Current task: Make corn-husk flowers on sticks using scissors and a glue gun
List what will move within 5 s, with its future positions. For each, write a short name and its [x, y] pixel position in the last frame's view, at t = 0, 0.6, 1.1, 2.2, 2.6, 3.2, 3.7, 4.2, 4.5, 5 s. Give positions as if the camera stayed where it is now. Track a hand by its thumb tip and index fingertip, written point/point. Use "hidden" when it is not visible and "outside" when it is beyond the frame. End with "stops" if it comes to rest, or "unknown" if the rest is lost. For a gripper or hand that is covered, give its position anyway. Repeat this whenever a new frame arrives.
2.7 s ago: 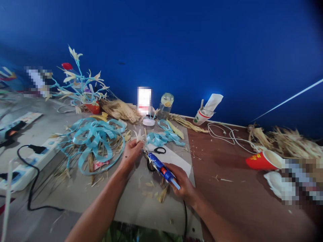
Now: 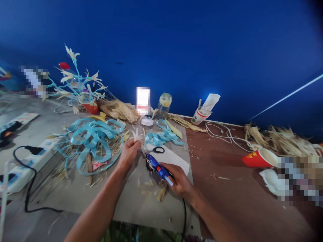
blue glue gun: [158, 168] [163, 166] [158, 166] [158, 166] [161, 166] [171, 162] [169, 166] stops
corn-husk flower on a stick: [136, 136] [137, 137] [140, 138] [139, 137] [133, 136] [138, 137] [149, 144] [147, 141] [151, 142] [155, 144]
left hand: [142, 141]/[140, 148] [142, 142]/[139, 149] [144, 142]/[141, 150] [144, 142]/[142, 149] [140, 139]/[136, 146] [145, 143]/[143, 149] [154, 152]/[151, 155] [146, 146]/[149, 149] [149, 148]/[148, 148] [151, 151]/[150, 148]
right hand: [167, 178]/[159, 164] [171, 180]/[165, 164] [165, 175]/[158, 162] [165, 176]/[158, 162] [165, 175]/[162, 161] [174, 169]/[175, 159] [150, 149]/[149, 148] [160, 138]/[161, 140] [163, 136]/[164, 139] [164, 136]/[165, 139]

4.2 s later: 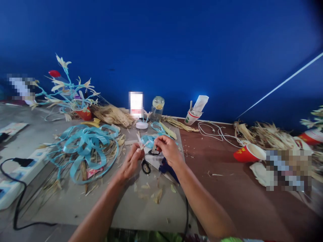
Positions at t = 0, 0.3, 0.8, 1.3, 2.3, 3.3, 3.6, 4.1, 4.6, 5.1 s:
corn-husk flower on a stick: [142, 145] [146, 145] [149, 146] [150, 146] [150, 148] [151, 145] [146, 144] stops
left hand: [141, 149]/[144, 152] [143, 151]/[144, 152] [145, 153]/[145, 151] [147, 154]/[147, 147] [148, 152]/[147, 154] [148, 150]/[147, 151] [145, 148]/[144, 150] [143, 150]/[142, 150] [143, 153]/[143, 151] [139, 150]/[140, 149]
right hand: [154, 140]/[156, 143] [157, 138]/[158, 141] [157, 138]/[159, 141] [157, 139]/[159, 141] [156, 140]/[158, 143] [160, 137]/[160, 142] [152, 144]/[152, 146] [147, 151]/[143, 150] [147, 151]/[144, 153] [146, 150]/[145, 150]

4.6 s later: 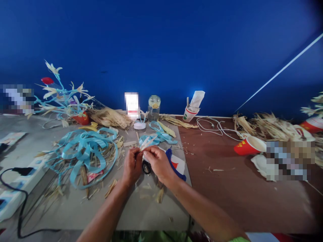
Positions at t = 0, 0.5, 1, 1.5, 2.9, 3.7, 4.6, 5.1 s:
black-handled scissors: [146, 165] [146, 165] [146, 165] [146, 165] [146, 165] [146, 165] [147, 159] [145, 164]
corn-husk flower on a stick: [145, 145] [143, 146] [143, 147] [143, 147] [147, 144] [144, 146] [139, 145] [135, 143]
left hand: [141, 154]/[141, 152] [137, 151]/[138, 151] [136, 150]/[137, 150] [138, 150]/[138, 149] [143, 154]/[142, 146] [144, 153]/[143, 154] [137, 150]/[137, 152] [134, 148]/[134, 148]
right hand: [144, 152]/[142, 154] [144, 151]/[143, 151] [155, 140]/[151, 142] [152, 141]/[153, 145] [150, 145]/[151, 147] [149, 144]/[150, 149] [155, 151]/[154, 151] [146, 165]/[149, 154]

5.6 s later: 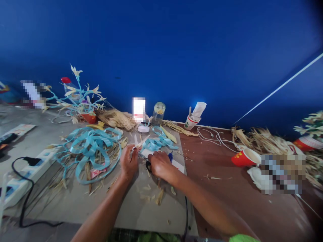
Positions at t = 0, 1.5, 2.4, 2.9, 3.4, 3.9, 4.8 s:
black-handled scissors: [148, 163] [162, 156] [165, 157] [166, 158] [167, 158] [164, 155] [145, 161]
right hand: [152, 165]/[151, 161] [162, 161]/[158, 161] [165, 160]/[159, 161] [166, 162]/[161, 163] [168, 165]/[164, 165] [161, 161]/[161, 159] [149, 162]/[148, 164]

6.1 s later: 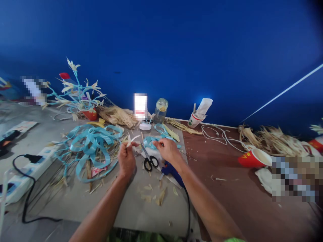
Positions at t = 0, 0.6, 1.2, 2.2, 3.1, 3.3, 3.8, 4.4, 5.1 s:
corn-husk flower on a stick: [131, 141] [127, 140] [129, 139] [142, 146] [143, 148] [133, 144] [135, 144] [142, 146] [137, 144]
small corn-husk petal: hidden hidden [145, 128] [148, 153] [150, 156] hidden hidden hidden hidden
left hand: [130, 144]/[135, 145] [129, 143]/[127, 145] [134, 142]/[133, 146] [149, 149]/[147, 149] [151, 152]/[149, 154] [145, 147]/[142, 150] [145, 147]/[142, 150] [151, 152]/[149, 155] [146, 148]/[144, 150]
right hand: [155, 142]/[157, 148] [141, 142]/[138, 140] [145, 133]/[146, 134] [147, 149]/[149, 149] [150, 148]/[152, 152] [157, 140]/[158, 144] [149, 150]/[147, 148] [151, 145]/[152, 149] [148, 164]/[150, 159]

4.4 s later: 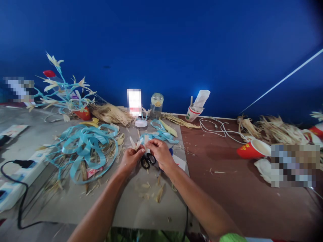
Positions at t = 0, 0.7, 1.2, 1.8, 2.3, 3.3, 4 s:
black-handled scissors: [147, 159] [143, 159] [144, 158] [146, 150] [145, 153] [158, 139] [155, 141]
corn-husk flower on a stick: [136, 145] [132, 142] [131, 141] [126, 141] [123, 141] [127, 148] [127, 145]
left hand: [146, 150]/[145, 153] [141, 146]/[139, 149] [138, 144]/[137, 148] [132, 142]/[131, 148] [132, 142]/[130, 142] [142, 147]/[141, 149] [139, 145]/[139, 147]
right hand: [146, 143]/[147, 147] [144, 162]/[146, 156] [147, 162]/[148, 157] [148, 157]/[146, 149] [139, 159]/[138, 149] [150, 144]/[153, 136] [149, 145]/[152, 137]

